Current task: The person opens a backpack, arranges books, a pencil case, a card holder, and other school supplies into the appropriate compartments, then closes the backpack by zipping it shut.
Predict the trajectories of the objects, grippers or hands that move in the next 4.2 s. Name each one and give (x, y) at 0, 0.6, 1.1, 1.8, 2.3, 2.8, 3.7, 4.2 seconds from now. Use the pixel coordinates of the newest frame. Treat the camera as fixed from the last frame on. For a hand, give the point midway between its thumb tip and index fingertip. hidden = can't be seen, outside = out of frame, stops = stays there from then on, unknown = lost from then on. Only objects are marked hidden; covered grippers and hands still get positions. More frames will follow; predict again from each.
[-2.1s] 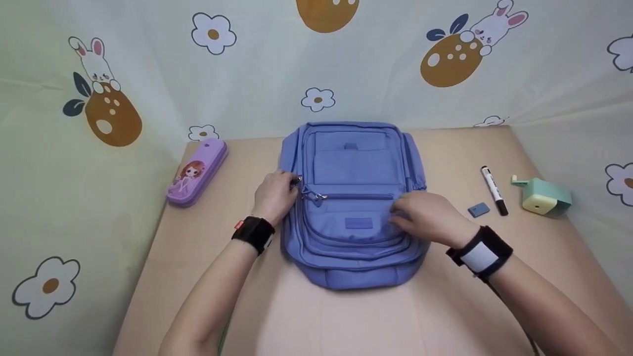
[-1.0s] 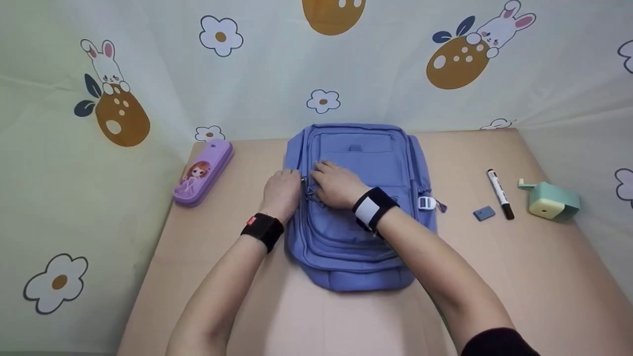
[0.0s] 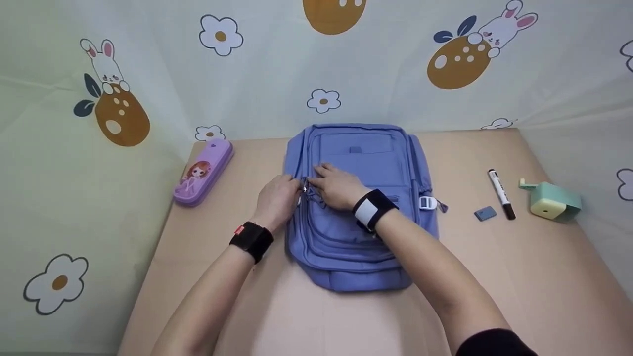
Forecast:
left hand: (295, 192) (294, 199) (295, 198) (295, 211) (296, 221) (297, 220) (297, 242) (298, 245)
right hand: (306, 186) (307, 185) (308, 194) (308, 196) (309, 195) (343, 256) (356, 257) (367, 255)

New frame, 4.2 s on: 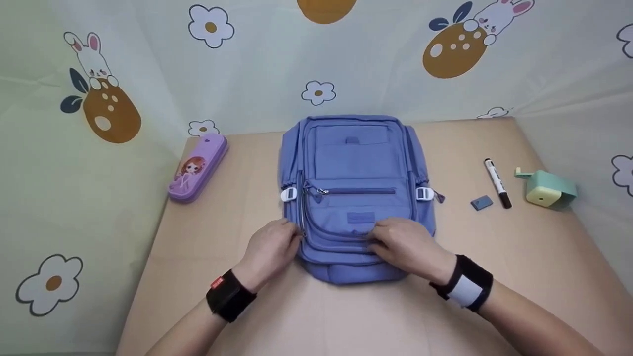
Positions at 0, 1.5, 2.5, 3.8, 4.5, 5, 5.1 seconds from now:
left hand: (295, 239) (316, 255) (317, 255) (322, 245) (315, 246) stops
right hand: (365, 247) (386, 242) (401, 244) (400, 241) (394, 242) (353, 263) (355, 264)

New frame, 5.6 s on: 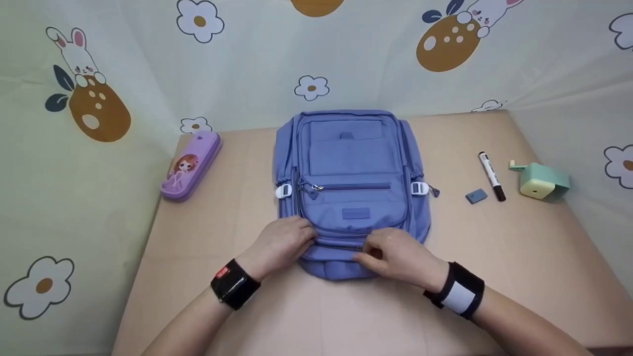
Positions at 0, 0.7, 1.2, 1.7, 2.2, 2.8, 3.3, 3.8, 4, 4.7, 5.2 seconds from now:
left hand: (311, 243) (310, 243) (316, 246) (356, 248) (353, 246) (361, 247) (383, 241) (379, 242) stops
right hand: (359, 259) (382, 244) (393, 243) (392, 243) (403, 238) (414, 220) (414, 219) (415, 216) (414, 206) (416, 206) (414, 200)

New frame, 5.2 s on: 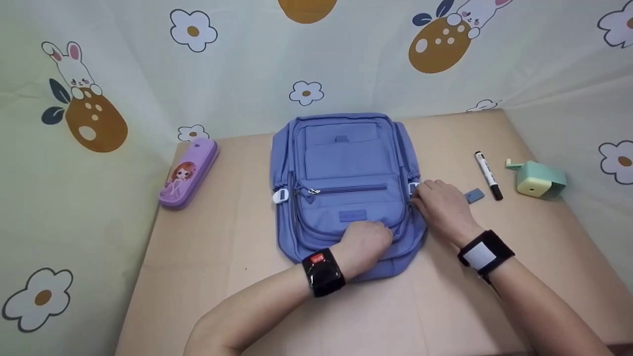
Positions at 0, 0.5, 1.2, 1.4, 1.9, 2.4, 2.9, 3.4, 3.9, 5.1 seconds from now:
left hand: (376, 245) (376, 245) (375, 246) (375, 247) (375, 246) (353, 253) (329, 250) (324, 233) (315, 209) (313, 176)
right hand: (411, 201) (413, 208) (412, 186) (411, 177) (407, 168) (397, 214) (390, 243) (393, 223) (396, 202) (539, 174)

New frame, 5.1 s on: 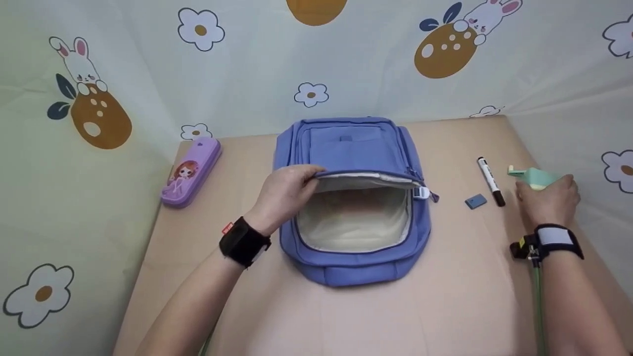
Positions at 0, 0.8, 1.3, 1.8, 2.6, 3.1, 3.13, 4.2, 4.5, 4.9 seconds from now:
mint green crank pencil sharpener: (542, 183) (536, 170) (426, 208) (380, 197) stops
left hand: (317, 178) (317, 174) (317, 161) (317, 162) (317, 168) (318, 176) (318, 177) (186, 179) (183, 183) (191, 186)
right hand: (541, 181) (532, 169) (427, 206) (375, 197) (411, 179) (380, 174) stops

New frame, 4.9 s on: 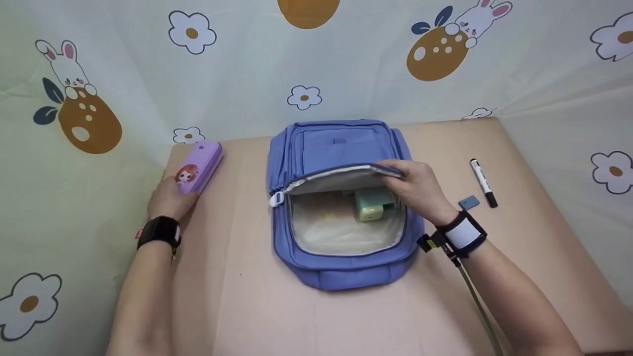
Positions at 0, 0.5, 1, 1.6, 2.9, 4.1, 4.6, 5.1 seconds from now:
purple cartoon pencil case: (194, 174) (215, 198) (281, 233) (322, 210) (328, 212) hidden hidden hidden
left hand: (184, 191) (193, 214) (252, 247) (311, 236) (316, 187) (310, 248) (314, 258) (339, 253)
right hand: (374, 173) (375, 166) (374, 167) (375, 166) (374, 182) (384, 247) (380, 253) (380, 252)

